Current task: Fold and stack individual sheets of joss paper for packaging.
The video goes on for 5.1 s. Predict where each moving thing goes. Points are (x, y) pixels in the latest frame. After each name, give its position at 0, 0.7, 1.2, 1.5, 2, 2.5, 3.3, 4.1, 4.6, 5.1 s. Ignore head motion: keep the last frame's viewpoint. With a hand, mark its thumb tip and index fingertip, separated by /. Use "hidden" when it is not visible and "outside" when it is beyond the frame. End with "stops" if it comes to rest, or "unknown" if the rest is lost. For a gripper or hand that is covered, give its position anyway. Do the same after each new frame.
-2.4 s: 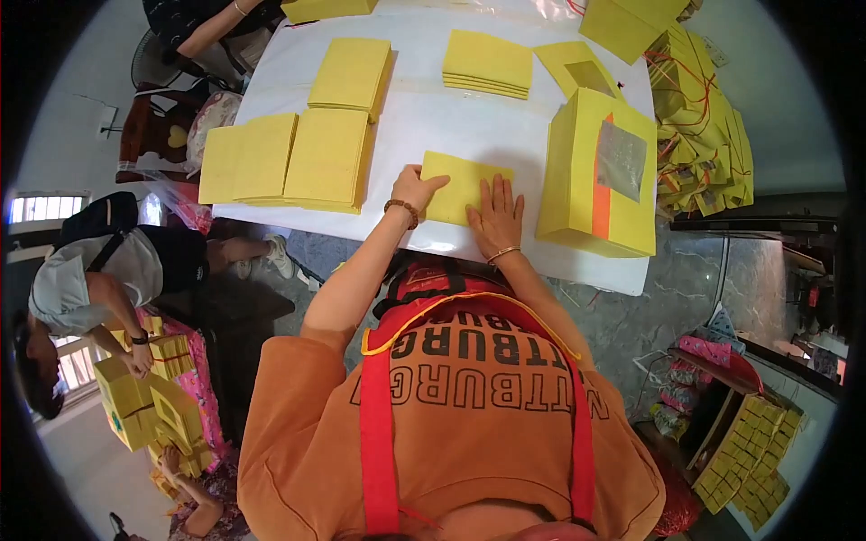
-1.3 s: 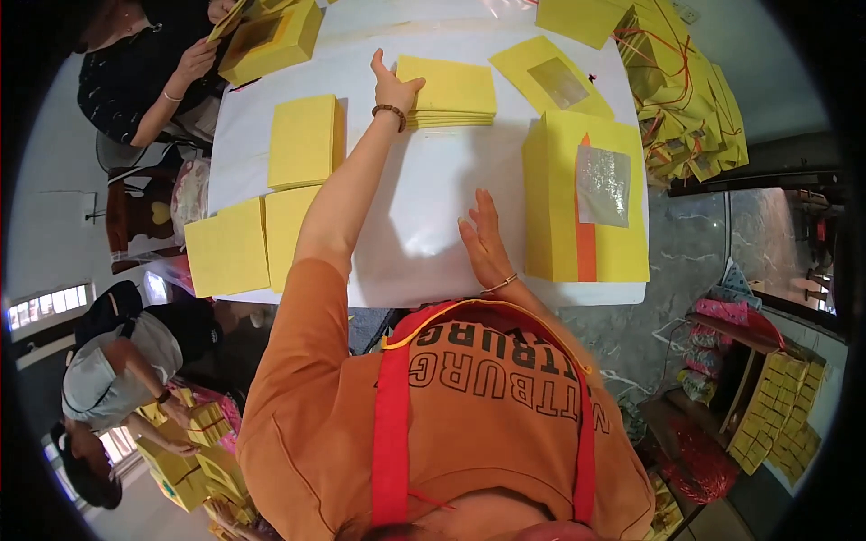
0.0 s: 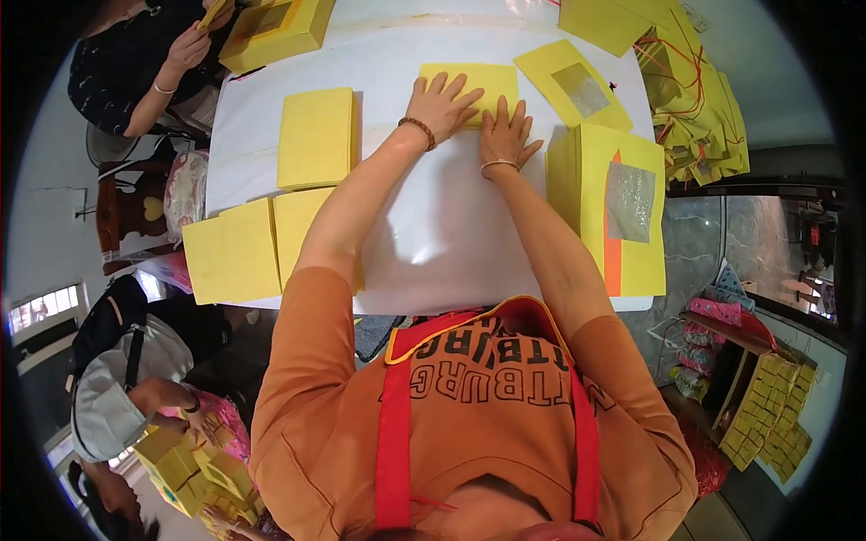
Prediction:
left hand: (470, 108)/(481, 87) (473, 97)/(477, 81) (590, 213)/(594, 195) (591, 286)/(606, 262) (596, 274)/(590, 267) (595, 248)/(584, 249) (594, 243)/(588, 248) (588, 290)/(616, 268) (586, 287)/(615, 263) (582, 273)/(615, 266)
right hand: (486, 115)/(503, 100) (663, 102)/(629, 74) (629, 228)/(621, 218) (622, 228)/(615, 220) (633, 224)/(614, 221) (677, 214)/(633, 223) (630, 244)/(620, 226) (631, 244)/(622, 234) (631, 244)/(620, 223) (633, 242)/(622, 222)

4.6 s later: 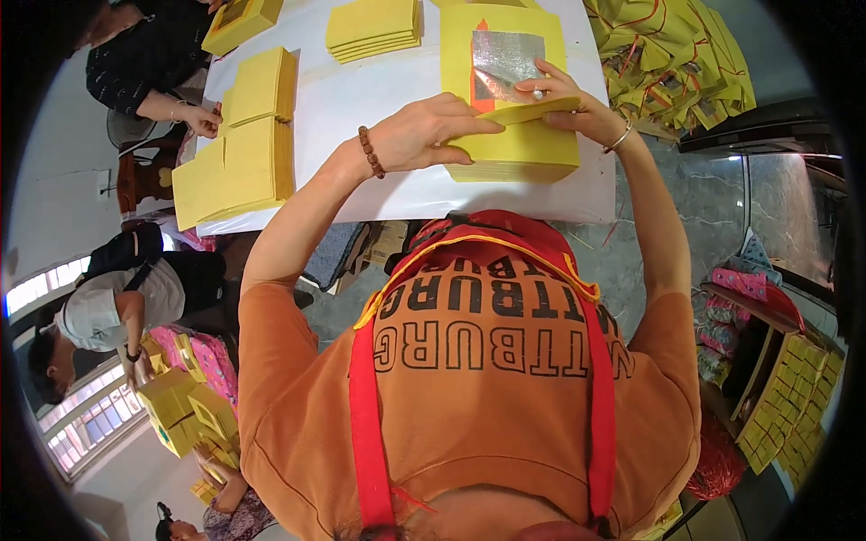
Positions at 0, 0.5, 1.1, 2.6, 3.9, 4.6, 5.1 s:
yellow joss paper sheaf: (506, 73) (505, 71) (507, 71) (443, 70) (363, 147) stops
left hand: (467, 161)/(498, 129) (459, 145)/(498, 133) (466, 165)/(494, 133) (409, 101)/(437, 80) (350, 161)/(341, 157) (376, 151)/(366, 124) (400, 168)/(395, 137)
right hand: (544, 123)/(523, 101) (545, 121)/(524, 99) (563, 118)/(533, 112) (531, 81)/(495, 71) (403, 157)/(422, 123) (401, 156)/(412, 134) (391, 161)/(398, 131)

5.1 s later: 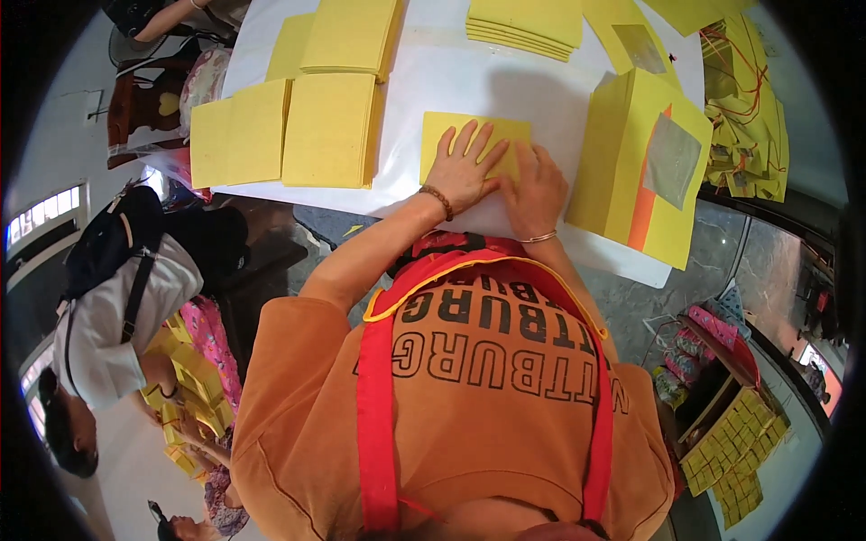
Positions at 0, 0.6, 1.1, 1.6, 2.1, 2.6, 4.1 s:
yellow joss paper sheaf: (476, 149) (476, 146) (473, 152) (540, 15) (528, 9) stops
left hand: (499, 179)/(503, 143) (471, 160)/(469, 123) (467, 186)/(483, 148) (493, 32)/(517, 11) (511, 39)/(534, 16) (510, 50)/(545, 27) (632, 204)/(624, 197)
right hand: (499, 172)/(514, 143) (463, 180)/(475, 141) (505, 148)/(517, 117) (528, 183)/(549, 144) (506, 185)/(524, 153) (523, 228)/(516, 180) (707, 195)/(665, 184)

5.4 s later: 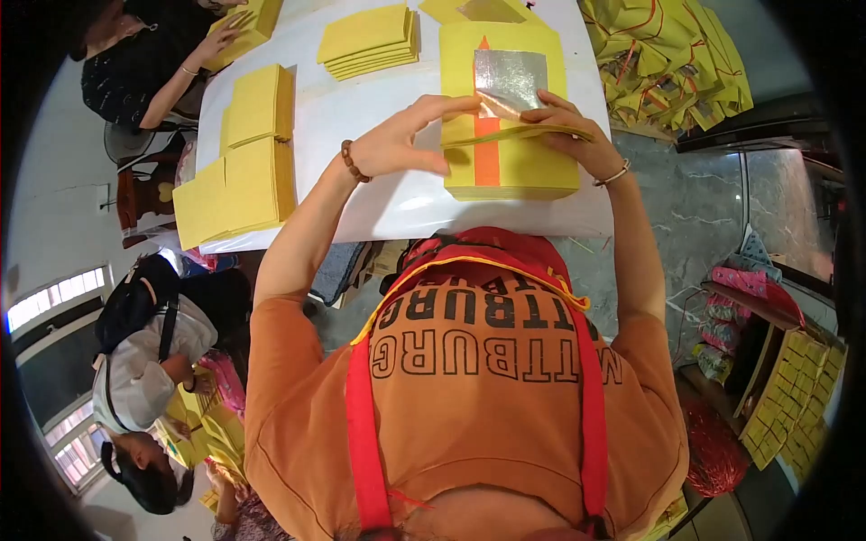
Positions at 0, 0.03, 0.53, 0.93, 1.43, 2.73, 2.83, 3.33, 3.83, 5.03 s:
yellow joss paper sheaf: (507, 92) (507, 92) (404, 133) (372, 202) (382, 178) (384, 177) (385, 175) (388, 166) (400, 163) (386, 161)
left hand: (458, 138)/(473, 123) (457, 143)/(474, 119) (356, 180)/(370, 154) (345, 240)/(353, 222) (351, 191)/(352, 193) (403, 196)/(391, 162) (406, 195)/(392, 159) (415, 187)/(407, 153) (392, 177)/(378, 151) (373, 180)/(355, 186)
right hand: (543, 149)/(530, 128) (543, 148)/(530, 130) (470, 144)/(438, 134) (411, 220)/(397, 213) (407, 184)/(420, 179) (409, 181)/(413, 160) (410, 182)/(415, 161) (390, 188)/(394, 151) (394, 183)/(395, 147) (386, 186)/(386, 145)

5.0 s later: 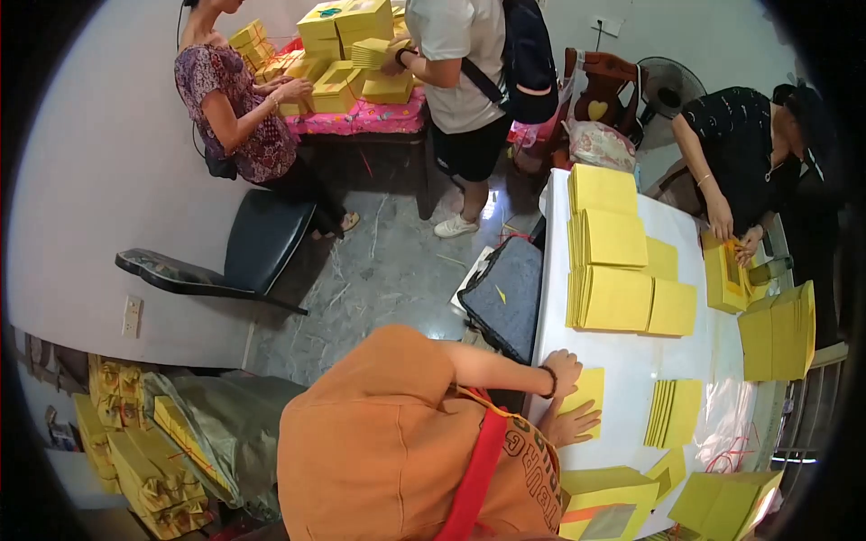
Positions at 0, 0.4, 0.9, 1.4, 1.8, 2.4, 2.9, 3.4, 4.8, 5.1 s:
yellow joss paper sheaf: (582, 402) (582, 403) (583, 404) (586, 412) (690, 397) (682, 419) (674, 409) (677, 407) (677, 413) (676, 414)
left hand: (572, 390)/(571, 370) (576, 385)/(576, 369) (578, 394)/(581, 380) (580, 399)/(591, 387) (680, 371)/(688, 360) (676, 397)/(686, 381) (674, 390)/(691, 371) (669, 390)/(685, 372) (656, 427)/(662, 417) (653, 418)/(663, 415)
right hand: (562, 396)/(594, 404) (561, 395)/(593, 403) (574, 402)/(595, 404) (570, 405)/(593, 410) (589, 437)/(631, 457) (691, 437)/(691, 436) (668, 418)/(677, 416) (666, 411)/(675, 413) (649, 429)/(661, 416) (658, 418)/(681, 418)

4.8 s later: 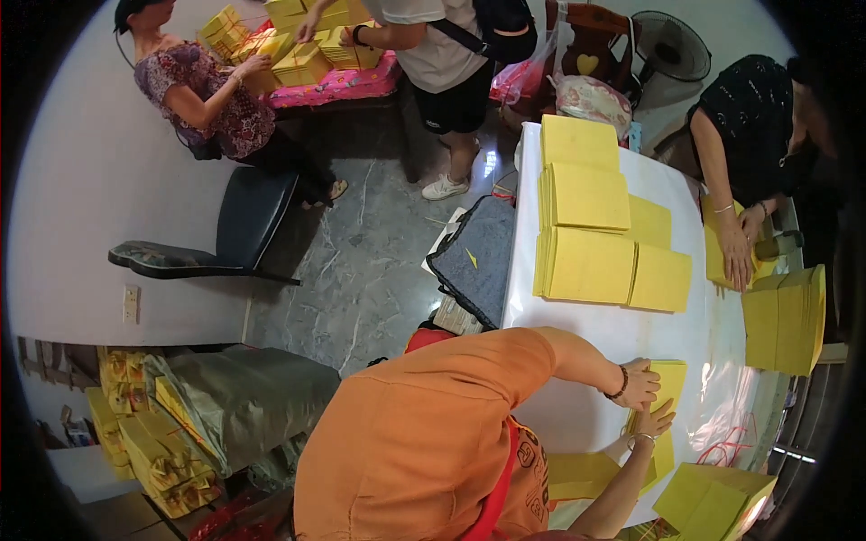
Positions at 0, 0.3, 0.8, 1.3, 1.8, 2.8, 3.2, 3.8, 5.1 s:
yellow joss paper sheaf: (575, 513) (575, 513) (575, 513) (575, 513) (571, 508) (573, 511) (572, 511) (578, 506) (537, 380)
left hand: (640, 409)/(648, 399) (638, 398)/(649, 395) (644, 399)/(656, 395) (648, 414)/(676, 408) (523, 490)/(539, 501) (554, 496)/(553, 487) (552, 490)/(551, 480) (540, 493)/(570, 499) (517, 358)/(527, 362)
right hand: (637, 407)/(651, 394) (647, 396)/(672, 399) (667, 421)/(693, 407) outside/(610, 540) (534, 518)/(544, 515) outside/(538, 521) outside/(541, 521) (540, 516)/(562, 514) (509, 410)/(522, 402)

